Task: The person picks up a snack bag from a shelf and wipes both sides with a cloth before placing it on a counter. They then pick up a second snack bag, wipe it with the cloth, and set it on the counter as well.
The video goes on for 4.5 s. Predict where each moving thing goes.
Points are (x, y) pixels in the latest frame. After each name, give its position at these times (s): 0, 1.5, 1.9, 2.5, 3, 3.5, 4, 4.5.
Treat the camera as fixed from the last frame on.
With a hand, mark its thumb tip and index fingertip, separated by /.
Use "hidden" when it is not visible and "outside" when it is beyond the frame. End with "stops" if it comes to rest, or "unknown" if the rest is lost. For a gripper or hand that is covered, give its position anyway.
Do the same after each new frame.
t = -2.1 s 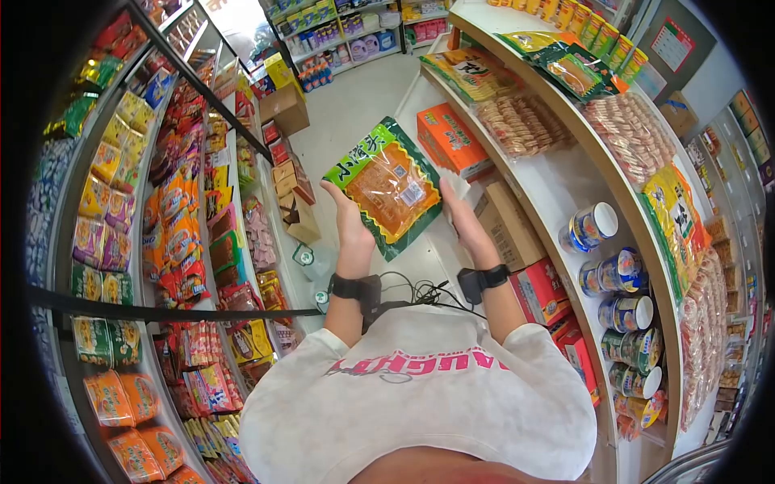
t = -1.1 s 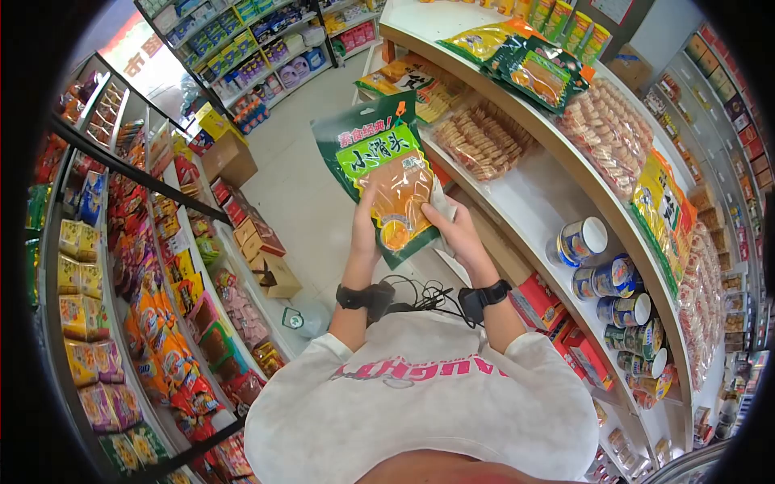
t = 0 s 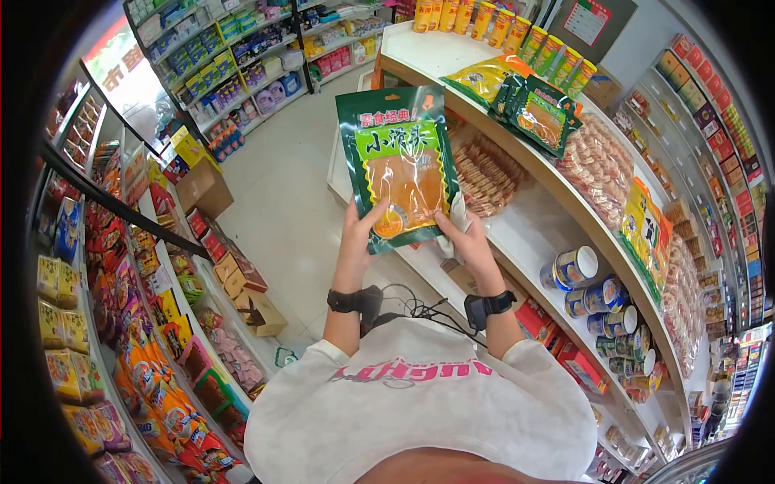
green snack bag: (400, 169) (414, 169) (415, 205) (401, 186) (390, 202) (393, 231) (467, 185) (514, 126)
pale grey cloth: (455, 220) (464, 234) (465, 201) (418, 229) (379, 224) (404, 194) (554, 164) (547, 217)
left hand: (383, 200)/(381, 181) (434, 216)/(422, 180) (433, 224)/(429, 208) (407, 215)/(406, 202) (375, 226)/(378, 213) (392, 241)/(392, 242) (456, 178)/(453, 185) (509, 114)/(510, 116)
right hand: (441, 217)/(433, 211) (446, 234)/(450, 201) (452, 200)/(445, 187) (423, 237)/(420, 215) (372, 220)/(375, 177) (393, 189)/(395, 187) (564, 159)/(544, 147) (556, 185)/(538, 175)

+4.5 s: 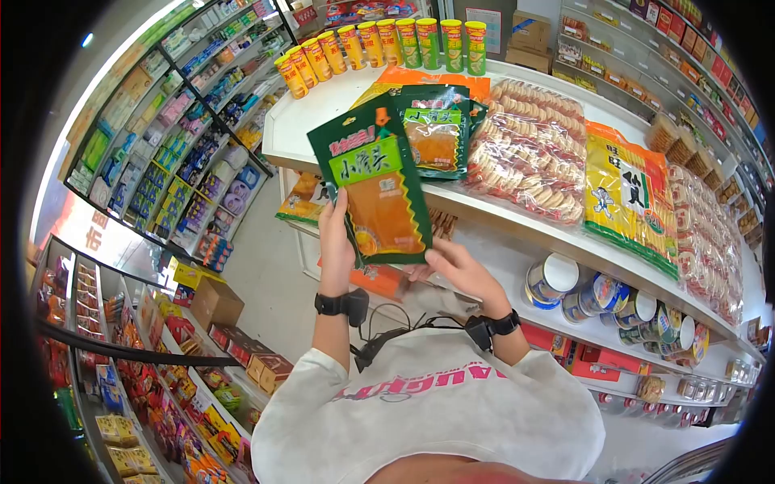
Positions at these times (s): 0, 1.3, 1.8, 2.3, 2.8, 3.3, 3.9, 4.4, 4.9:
green snack bag: (375, 185) (418, 142) stops
pale grey cloth: (434, 294) (434, 287) (432, 299) (439, 307) (322, 335) (296, 350) (362, 450) outside outside
left hand: (344, 190)/(355, 184) (418, 174)/(407, 147) (311, 283)/(313, 272) (276, 345)/(278, 337) (296, 354)/(311, 350) (295, 356)/(299, 349) (353, 453)/(350, 446) outside outside
right hand: (427, 252)/(411, 241) (438, 287)/(436, 289) (434, 308)/(440, 309) (427, 313)/(442, 312) (333, 340)/(322, 323) (328, 372)/(309, 363) (361, 444)/(345, 455) outside unknown

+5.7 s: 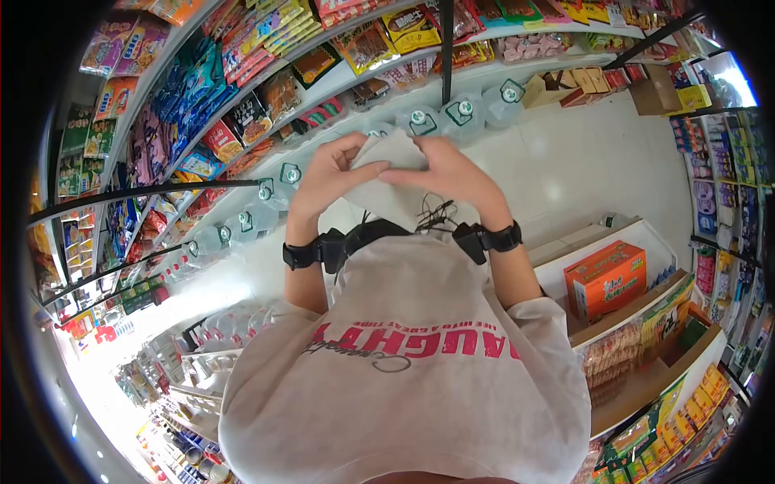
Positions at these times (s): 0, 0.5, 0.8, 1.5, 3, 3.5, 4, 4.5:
green snack bag: (316, 64) (316, 64) (319, 66) (328, 72) (331, 89) (356, 76) (395, 86) (451, 134)
pale grey cloth: (390, 173) (319, 133) (322, 123) (346, 142) (379, 112) (406, 145) (425, 154) (459, 157)
left hand: (381, 168)/(383, 149) (312, 111)/(317, 110) (307, 88)/(317, 87) (342, 83)/(327, 68) (305, 107)/(323, 88) (328, 62)/(355, 59) (339, 65)/(389, 61) (383, 93)/(448, 89)
right hand: (389, 178)/(388, 146) (319, 121)/(324, 122) (325, 113)/(332, 118) (349, 136)/(350, 145) (359, 109)/(364, 106) (386, 125)/(398, 113) (402, 176)/(430, 141) (399, 162)/(433, 114)

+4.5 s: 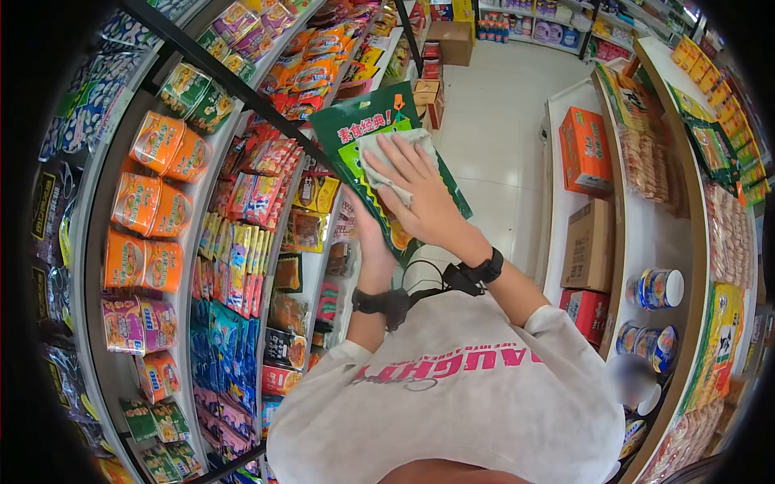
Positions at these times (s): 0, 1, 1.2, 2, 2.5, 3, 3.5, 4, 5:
green snack bag: (387, 169) (410, 209) (409, 213) (378, 178) (400, 187) (475, 151) (434, 173) (382, 178) (300, 201)
pale grey cloth: (397, 163) (401, 133) (417, 143) (367, 222) (456, 173) (508, 194) (487, 169) (470, 187) (369, 141)
left hand: (343, 187)/(365, 161) (373, 201)/(405, 197) (365, 205)/(399, 198) (349, 225)/(361, 199) (360, 203)/(383, 186) (401, 183)/(396, 170) (407, 181)/(431, 166) (368, 184)/(389, 168) (331, 221)/(339, 205)
right hand: (382, 198)/(368, 161) (399, 147)/(388, 126) (423, 151)/(413, 145) (381, 260)/(355, 232) (448, 179)/(441, 174) (487, 212)/(486, 189) (464, 193)/(476, 154) (444, 193)/(452, 176) (355, 155)/(362, 142)

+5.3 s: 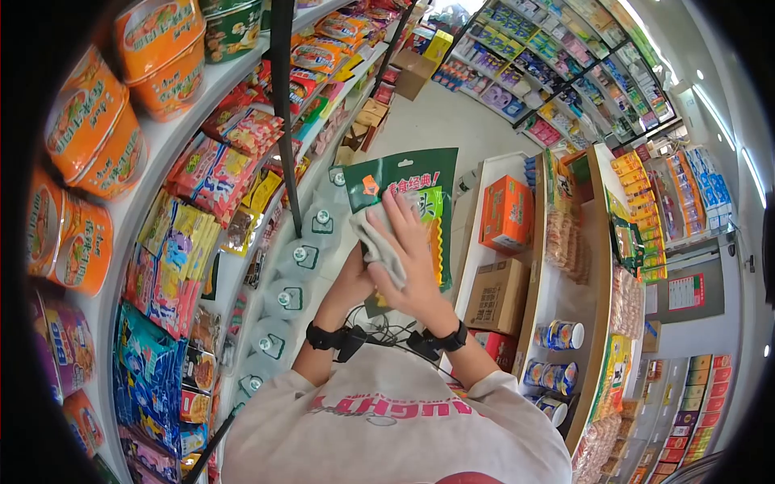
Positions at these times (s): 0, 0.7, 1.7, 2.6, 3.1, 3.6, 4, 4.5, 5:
green snack bag: (412, 214) (488, 247) (540, 210) (500, 124) (525, 137) (561, 170) (577, 189) (589, 165) (589, 164)
pale grey cloth: (380, 242) (516, 212) (551, 220) (495, 156) (519, 153) (569, 187) (578, 224) (604, 204) (599, 191)
left hand: (389, 255)/(385, 223) (491, 258)/(492, 243) (532, 201)/(541, 206) (493, 130)/(492, 129) (508, 128)/(522, 137) (550, 151)/(556, 160) (575, 162)/(578, 175) (582, 160)/(583, 166) (583, 153)/(583, 162)
right hand: (384, 248)/(386, 204) (514, 215)/(510, 205) (546, 229)/(554, 211) (489, 160)/(500, 143) (510, 160)/(522, 142) (561, 194)/(577, 182) (581, 215)/(576, 214) (597, 195)/(602, 197) (593, 182)/(597, 186)

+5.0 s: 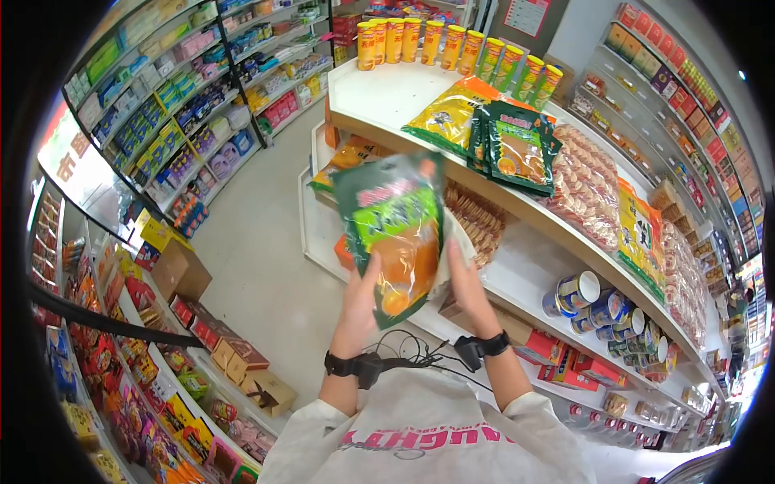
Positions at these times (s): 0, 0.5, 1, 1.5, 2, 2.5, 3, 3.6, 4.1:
green snack bag: (395, 236) (451, 267) (462, 258) (468, 264) (439, 236) (432, 224) (416, 263) (366, 241) (357, 247)
pale grey cloth: (458, 242) (522, 262) (542, 234) (524, 234) (478, 269) (444, 265) (476, 272) (399, 250) (424, 269)
left hand: (370, 253)/(384, 242) (419, 283)/(425, 277) (436, 273)/(440, 252) (449, 287)/(452, 264) (452, 279)/(432, 231) (406, 244)/(434, 229) (384, 233)/(391, 221) (350, 248)/(366, 237) (338, 242)/(345, 230)
right hand: (438, 253)/(442, 230) (509, 237)/(503, 223) (523, 232)/(533, 213) (513, 219)/(505, 203) (458, 279)/(463, 242) (440, 275)/(451, 233) (459, 262)/(458, 241) (386, 261)/(391, 227) (402, 266)/(404, 251)

